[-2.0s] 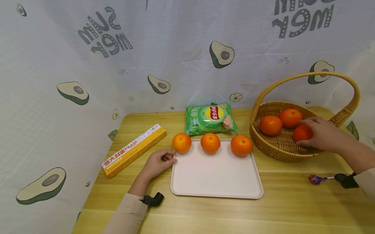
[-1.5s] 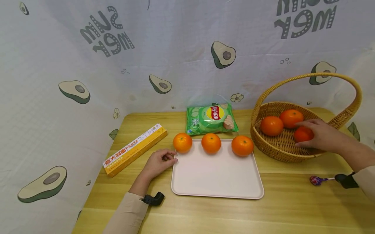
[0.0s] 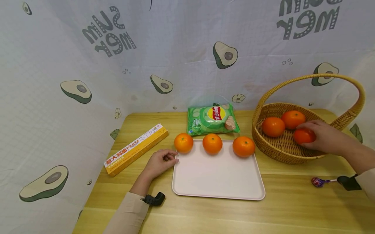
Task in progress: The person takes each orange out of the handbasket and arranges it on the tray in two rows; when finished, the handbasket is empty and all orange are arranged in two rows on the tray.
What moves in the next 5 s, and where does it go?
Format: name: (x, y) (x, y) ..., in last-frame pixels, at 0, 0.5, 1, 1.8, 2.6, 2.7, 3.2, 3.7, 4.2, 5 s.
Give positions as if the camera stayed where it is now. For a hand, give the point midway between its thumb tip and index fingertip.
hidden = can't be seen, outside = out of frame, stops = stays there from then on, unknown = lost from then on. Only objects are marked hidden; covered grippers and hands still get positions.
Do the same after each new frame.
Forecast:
orange: (304, 136) (299, 132) (297, 130) (285, 133) (264, 144) (258, 147) (236, 156) (217, 165) (209, 169) (194, 179)
right hand: (309, 138) (305, 133) (302, 130) (292, 134) (268, 146) (262, 149) (238, 160) (223, 166) (214, 171) (199, 181)

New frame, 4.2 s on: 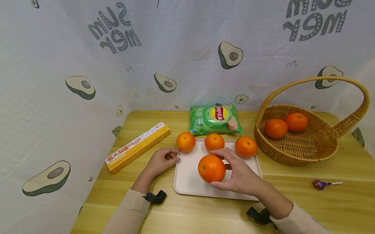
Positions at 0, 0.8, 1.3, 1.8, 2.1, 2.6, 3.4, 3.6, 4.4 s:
orange: (212, 168) (196, 179) (188, 182) (183, 181) stops
right hand: (217, 170) (201, 180) (194, 183) (189, 182) (189, 182) (192, 179) (213, 166) (221, 164) (251, 154)

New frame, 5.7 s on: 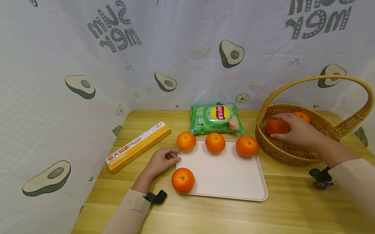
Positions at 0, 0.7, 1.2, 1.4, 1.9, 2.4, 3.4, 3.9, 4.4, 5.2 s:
orange: (277, 127) (276, 127) (276, 127) (276, 127) (277, 129) (278, 128) (282, 128) (277, 131) (264, 140) (245, 151)
right hand: (279, 128) (279, 127) (278, 128) (279, 128) (279, 128) (281, 127) (287, 126) (280, 130) (267, 140) (250, 151)

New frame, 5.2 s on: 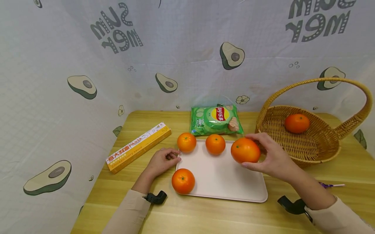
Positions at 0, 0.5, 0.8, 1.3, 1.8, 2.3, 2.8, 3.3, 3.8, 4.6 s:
orange: (246, 151) (234, 160) (230, 164) (225, 166) (223, 171) (220, 178) (217, 182) stops
right hand: (250, 152) (240, 161) (236, 164) (232, 168) (229, 172) (226, 178) (223, 182) (221, 184) (222, 183) (231, 174)

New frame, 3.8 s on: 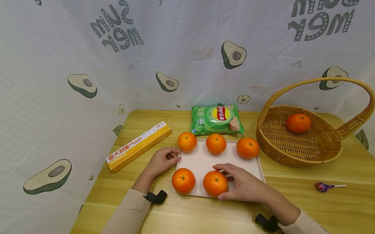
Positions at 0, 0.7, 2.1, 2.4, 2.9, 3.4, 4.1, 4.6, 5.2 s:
right hand: (222, 183) (232, 175) (290, 133) (300, 127) (309, 123) (307, 120) (306, 121) (306, 120) (303, 123)

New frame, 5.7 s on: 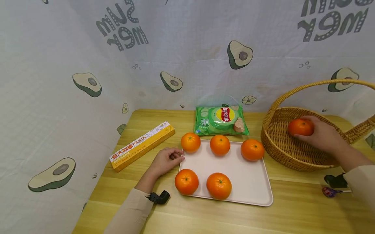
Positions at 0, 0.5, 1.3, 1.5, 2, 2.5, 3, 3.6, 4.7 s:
orange: (301, 128) (300, 129) (298, 133) (297, 134) (292, 138) (283, 145) (274, 152) (264, 170) (261, 192)
right hand: (308, 127) (306, 127) (303, 134) (304, 136) (300, 140) (292, 146) (283, 153) (271, 171) (267, 193)

